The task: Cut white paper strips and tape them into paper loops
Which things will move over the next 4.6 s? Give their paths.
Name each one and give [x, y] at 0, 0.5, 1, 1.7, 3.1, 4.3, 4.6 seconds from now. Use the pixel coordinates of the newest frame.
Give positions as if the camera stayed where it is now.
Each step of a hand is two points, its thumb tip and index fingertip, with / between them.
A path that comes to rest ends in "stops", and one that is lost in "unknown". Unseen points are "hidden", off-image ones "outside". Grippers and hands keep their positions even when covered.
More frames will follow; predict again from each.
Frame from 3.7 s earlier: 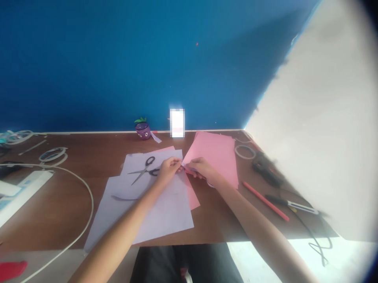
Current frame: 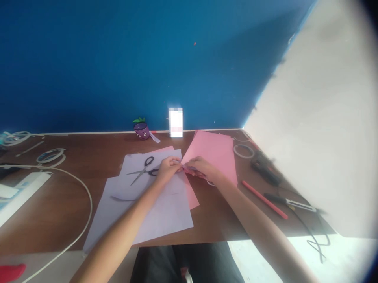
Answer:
pale lavender paper strip: [196, 172] [199, 166] [201, 173] [202, 173] [201, 171] [203, 176] [203, 175]
left hand: [183, 164]/[181, 161] [177, 162]/[176, 159] [177, 164]/[177, 162] [175, 165]/[176, 165] [180, 165]/[178, 169] [186, 169]/[189, 169] [188, 170]/[192, 170]
right hand: [187, 165]/[191, 171] [204, 164]/[207, 168] [219, 178]/[220, 180] [217, 176]/[217, 176] [218, 173]/[219, 174] [218, 177]/[219, 178] [220, 178]/[220, 178]

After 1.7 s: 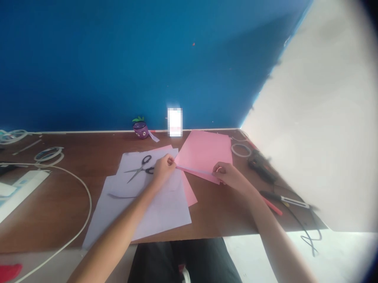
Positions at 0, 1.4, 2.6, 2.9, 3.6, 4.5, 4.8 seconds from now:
left hand: [174, 164]/[175, 163] [179, 164]/[177, 167] [185, 167]/[187, 167] [186, 168]/[190, 169] [180, 165]/[188, 166] [185, 166]/[188, 167] [186, 167]/[188, 169]

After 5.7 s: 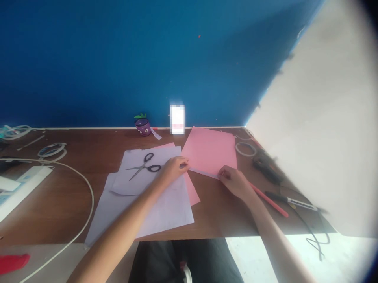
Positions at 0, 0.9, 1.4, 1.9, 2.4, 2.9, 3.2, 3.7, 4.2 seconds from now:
left hand: [190, 166]/[190, 168] [189, 166]/[190, 168] [189, 166]/[190, 167] [189, 166]/[190, 167] [191, 167]/[189, 167] [192, 167]/[192, 169] [191, 171]/[203, 169] [197, 177]/[199, 164] [188, 167]/[187, 154]
right hand: [223, 176]/[221, 177] [223, 177]/[221, 178] [223, 177]/[221, 178] [223, 177]/[221, 178] [224, 178]/[226, 178] [232, 176]/[231, 177] [214, 177]/[216, 178] [201, 165]/[205, 171] [206, 171]/[218, 175]

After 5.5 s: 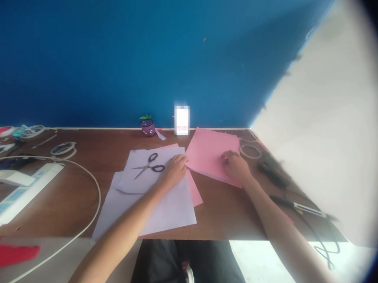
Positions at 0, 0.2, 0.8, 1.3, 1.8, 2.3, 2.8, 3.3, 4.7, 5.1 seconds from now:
pale lavender paper strip: [208, 175] [208, 169] [207, 164] hidden hidden hidden hidden hidden hidden [212, 166]
left hand: [183, 165]/[190, 161] [187, 163]/[191, 164] [184, 157]/[187, 157] [183, 157]/[184, 161] [194, 164]/[194, 166] [196, 167]/[196, 170] [186, 161]/[190, 164] [187, 161]/[190, 162] [189, 162]/[191, 164] [190, 168]/[191, 171]
right hand: [228, 162]/[222, 158] [226, 156]/[222, 155] [233, 149]/[224, 154] [234, 149]/[221, 153] [206, 165]/[200, 161] [203, 166]/[202, 169] [216, 158]/[220, 162] [238, 149]/[240, 159] [224, 155]/[222, 155] [239, 152]/[234, 150]

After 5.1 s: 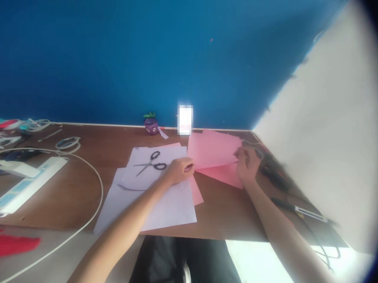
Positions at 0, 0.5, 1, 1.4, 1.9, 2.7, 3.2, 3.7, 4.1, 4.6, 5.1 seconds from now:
black-handled scissors: [150, 164] [150, 164] [150, 163] [158, 160] [194, 161] [202, 155] [203, 154] [210, 152] [218, 151] [212, 158] [209, 156]
pale lavender paper strip: [214, 165] [213, 185] stops
left hand: [192, 167]/[193, 170] [198, 171]/[199, 175] [157, 156]/[157, 153] [165, 161]/[173, 154] [202, 172]/[213, 170] [205, 179]/[211, 179] [205, 179]/[207, 181] [204, 175]/[213, 174] [192, 160]/[196, 157] [205, 174]/[207, 166] [199, 164]/[200, 161]
right hand: [242, 152]/[237, 150] [231, 159]/[227, 154] [233, 155]/[229, 152] [232, 156]/[228, 153] [208, 166]/[204, 169] [207, 170]/[203, 165] [207, 169]/[200, 159] [211, 163]/[207, 154] [219, 156]/[220, 156] [211, 164]/[216, 160] [211, 165]/[217, 161]

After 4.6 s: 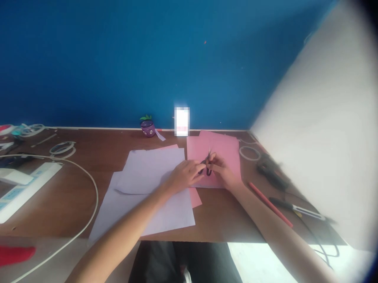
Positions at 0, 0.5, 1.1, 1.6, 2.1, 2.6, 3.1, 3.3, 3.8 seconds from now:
black-handled scissors: [208, 160] [205, 158] [207, 161] [207, 155] [210, 159] [215, 153] [203, 159] stops
left hand: [202, 175]/[204, 167] [196, 166]/[197, 163] [195, 166]/[200, 161] [194, 166]/[200, 157] [197, 171]/[205, 159] [192, 161]/[186, 152] [185, 157]/[179, 149] [183, 156]/[175, 149] [184, 156]/[184, 155]
right hand: [208, 166]/[213, 162] [208, 167]/[213, 163] [208, 166]/[209, 159] [206, 169]/[203, 153] [206, 168]/[202, 154] [213, 159]/[210, 153] [209, 167]/[203, 160] stops

